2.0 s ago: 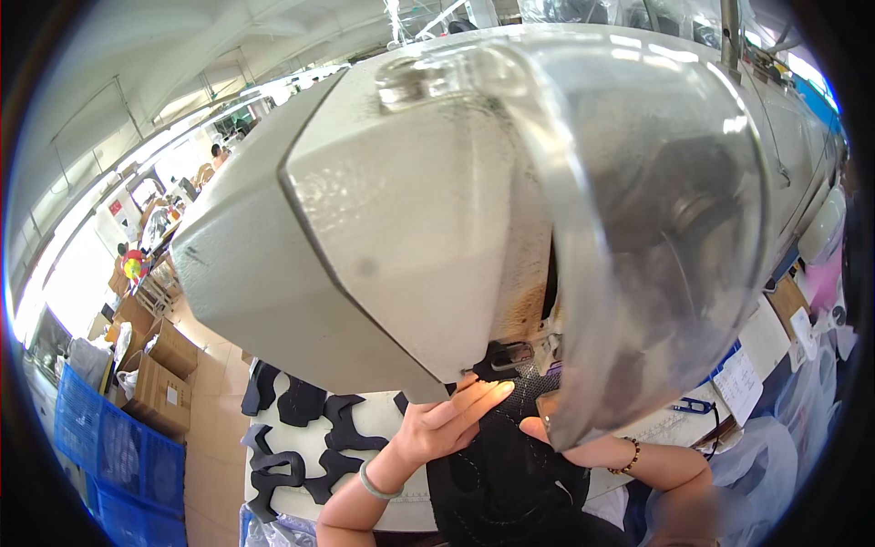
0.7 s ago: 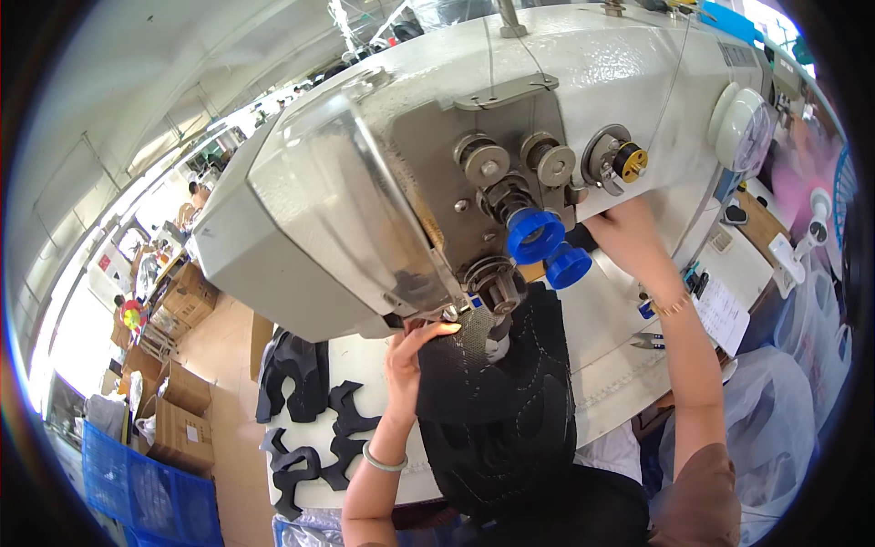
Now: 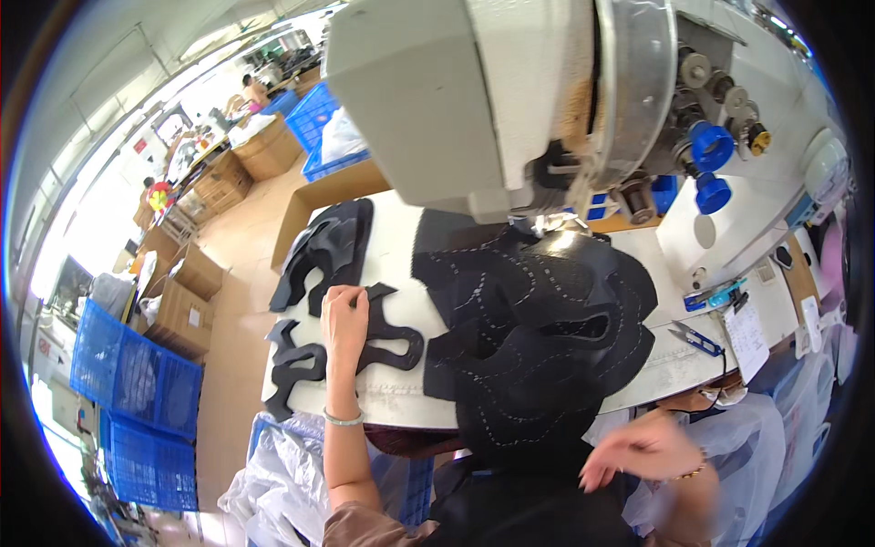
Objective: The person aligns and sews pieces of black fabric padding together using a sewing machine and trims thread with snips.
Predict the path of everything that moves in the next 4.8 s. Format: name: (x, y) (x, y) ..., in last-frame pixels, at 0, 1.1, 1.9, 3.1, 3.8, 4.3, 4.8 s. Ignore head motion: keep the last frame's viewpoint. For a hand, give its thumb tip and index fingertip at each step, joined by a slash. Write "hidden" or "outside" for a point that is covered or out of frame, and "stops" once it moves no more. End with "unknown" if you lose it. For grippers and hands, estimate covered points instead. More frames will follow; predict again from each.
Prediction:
large black fabric shoe upper: (547, 328) (539, 330) (558, 343) (570, 320) (553, 322) (562, 322) (547, 331)
small black padding piece: (325, 297) (501, 372) (517, 282) (549, 310) (546, 304) (568, 286) (571, 276)
left hand: (367, 291)/(365, 289) (511, 336)/(496, 343) (535, 304)/(536, 260) (515, 284)/(502, 265) (528, 287)/(508, 248) (532, 300)/(534, 263) (546, 299)/(542, 271)
right hand: (600, 464)/(585, 459) (573, 292)/(572, 267) (580, 290)/(593, 264) (576, 335)/(601, 326) (572, 330)/(578, 316) (589, 311)/(598, 295) (583, 295)/(601, 283)

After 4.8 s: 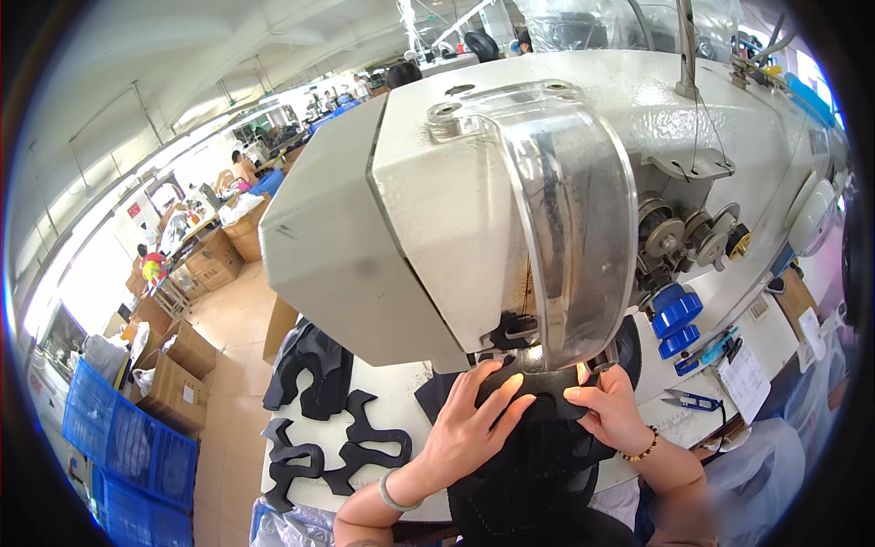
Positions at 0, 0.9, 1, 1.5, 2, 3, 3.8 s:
large black fabric shoe upper: (530, 431) (530, 443) (530, 443) (531, 443) (557, 430) (565, 453) (521, 453)
left hand: (527, 404)/(519, 381) (530, 403)/(514, 378) (532, 401)/(515, 375) (519, 390)/(508, 367) (506, 407)/(529, 382) (496, 433)/(532, 419) (481, 436)/(513, 415)
right hand: (564, 393)/(581, 377) (567, 389)/(582, 372) (571, 387)/(573, 363) (566, 373)/(564, 351) (547, 412)/(551, 395) (714, 249)/(659, 258) (687, 407)/(686, 382)

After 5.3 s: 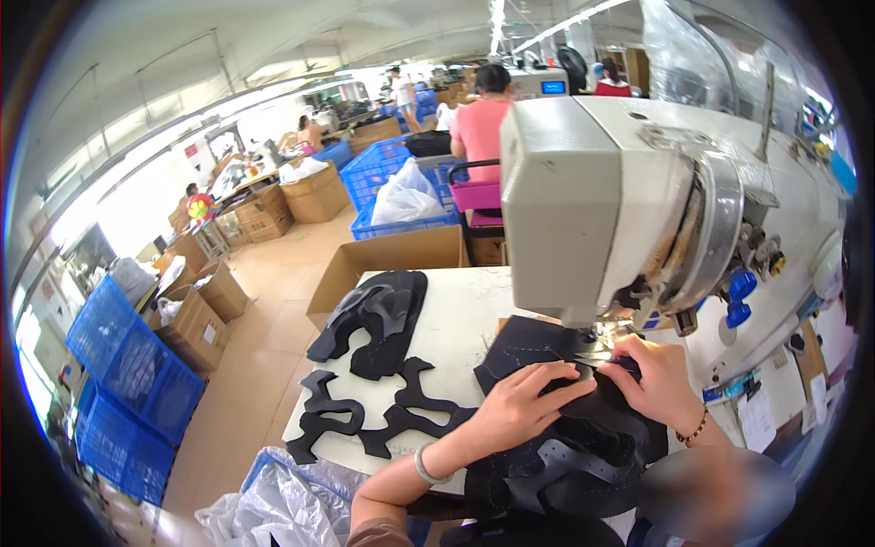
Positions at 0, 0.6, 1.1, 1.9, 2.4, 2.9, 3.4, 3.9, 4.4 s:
blue-handled thread snips: (611, 361) (633, 356) (639, 369) (607, 373) (615, 357) (699, 369) (612, 394) (603, 374) (673, 345)
left hand: (549, 406)/(593, 383) (569, 363)/(547, 371) (534, 358)/(529, 334) (534, 370)/(516, 343) (547, 375)/(538, 357) (537, 375)/(525, 345) (539, 374)/(525, 336) (537, 374)/(527, 344) (542, 341)/(543, 326)
right hand: (601, 374)/(618, 361) (629, 363)/(630, 359) (633, 383)/(651, 359) (604, 394)/(613, 370) (595, 367)/(614, 350) (691, 360)/(684, 370) (615, 374)/(597, 402) (606, 374)/(612, 344) (645, 340)/(639, 342)

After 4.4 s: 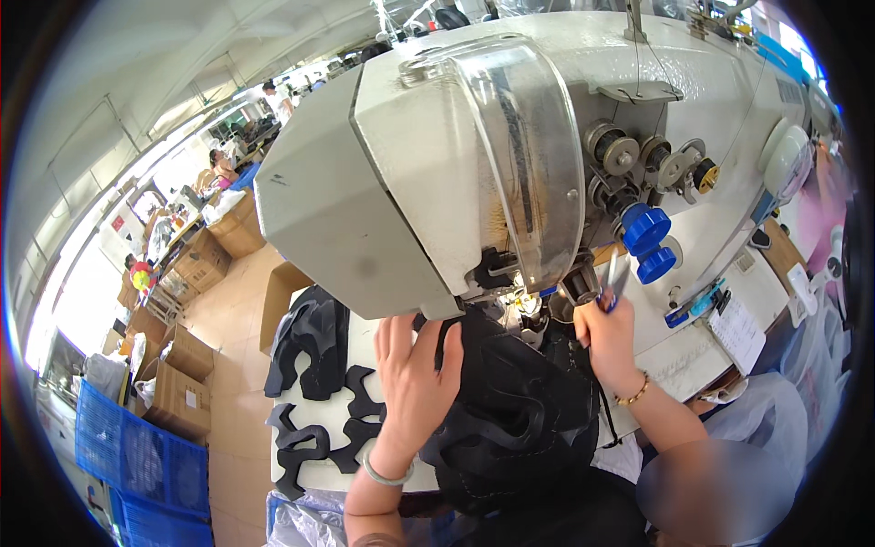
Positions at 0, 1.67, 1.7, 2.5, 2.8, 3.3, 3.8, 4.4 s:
large black fabric shoe upper: (513, 410) (503, 413) (504, 412) (504, 415) (505, 415) (503, 415) (489, 413) (488, 418)
blue-handled thread snips: (611, 287) (570, 310) (571, 310) (566, 312) (561, 311) (558, 317) (573, 305) (574, 293)
left hand: (448, 330)/(442, 314) (465, 321)/(454, 299) (466, 324)/(453, 298) (473, 330)/(457, 296) (473, 331)/(458, 296) (480, 327)/(459, 297) (487, 326)/(473, 279) (489, 326)/(477, 269)
right hand: (573, 294)/(567, 297) (543, 328)/(544, 276) (542, 327)/(544, 278) (544, 325)/(542, 283) (549, 322)/(544, 271) (540, 333)/(537, 276) (552, 325)/(551, 297) (556, 320)/(554, 281)

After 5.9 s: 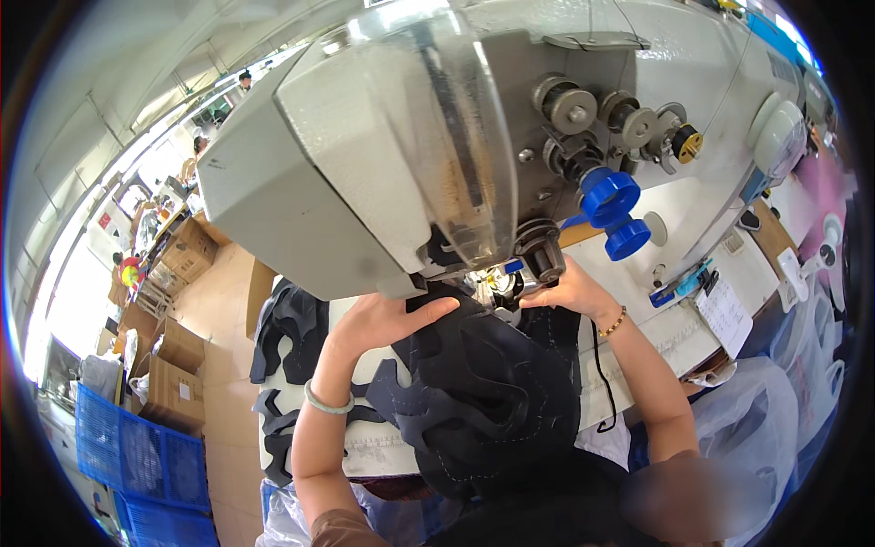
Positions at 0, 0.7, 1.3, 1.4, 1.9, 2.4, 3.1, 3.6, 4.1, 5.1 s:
large black fabric shoe upper: (485, 390) (491, 390) (481, 391) (485, 389) (500, 374) (495, 378) (490, 388) stops
blue-handled thread snips: (533, 289) (525, 292) (651, 326) stops
left hand: (455, 305)/(438, 275) (454, 303)/(430, 265) (449, 307)/(430, 287) (456, 304)/(437, 285) (458, 309)/(444, 339) (468, 314)/(452, 338) (470, 316)/(457, 334) (465, 320)/(449, 337) (470, 319)/(454, 344) (468, 317)/(451, 345)
right hand: (519, 304)/(515, 266) (512, 303)/(499, 253) (560, 389)/(590, 324) (494, 416)/(497, 348) (542, 318)/(522, 296) (528, 311)/(529, 287) (507, 312)/(497, 286) (514, 322)/(487, 292) (515, 315)/(500, 288) (521, 318)/(498, 282)

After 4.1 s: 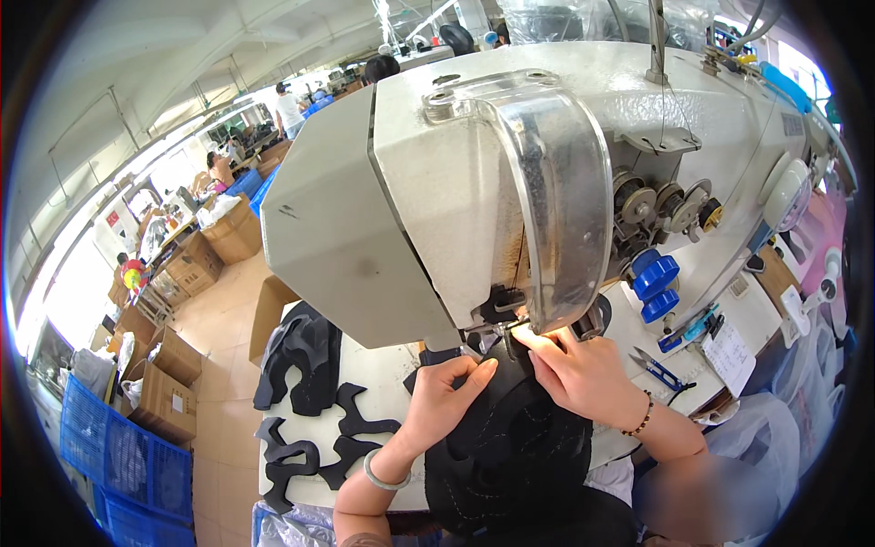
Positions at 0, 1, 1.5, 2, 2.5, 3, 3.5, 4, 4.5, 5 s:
large black fabric shoe upper: (509, 431) (509, 432) (510, 431) (511, 431) (512, 427) (513, 430) (540, 419) (530, 418) (521, 425) (517, 427)
left hand: (493, 365)/(475, 388) (491, 364)/(472, 389) (485, 369)/(470, 390) (487, 363)/(471, 384) (487, 347)/(466, 359) (491, 351)/(477, 335) (498, 397)/(496, 372) (492, 379)/(505, 342) (484, 358)/(484, 335) (504, 364)/(489, 338)
right hand: (535, 362)/(524, 337) (541, 365)/(523, 332) (548, 365)/(513, 337) (540, 369)/(516, 338) (536, 398)/(533, 339) (561, 378)/(528, 343) (570, 420)/(541, 398) (553, 401)/(526, 383) (547, 386)/(522, 365) (553, 389)/(529, 364)

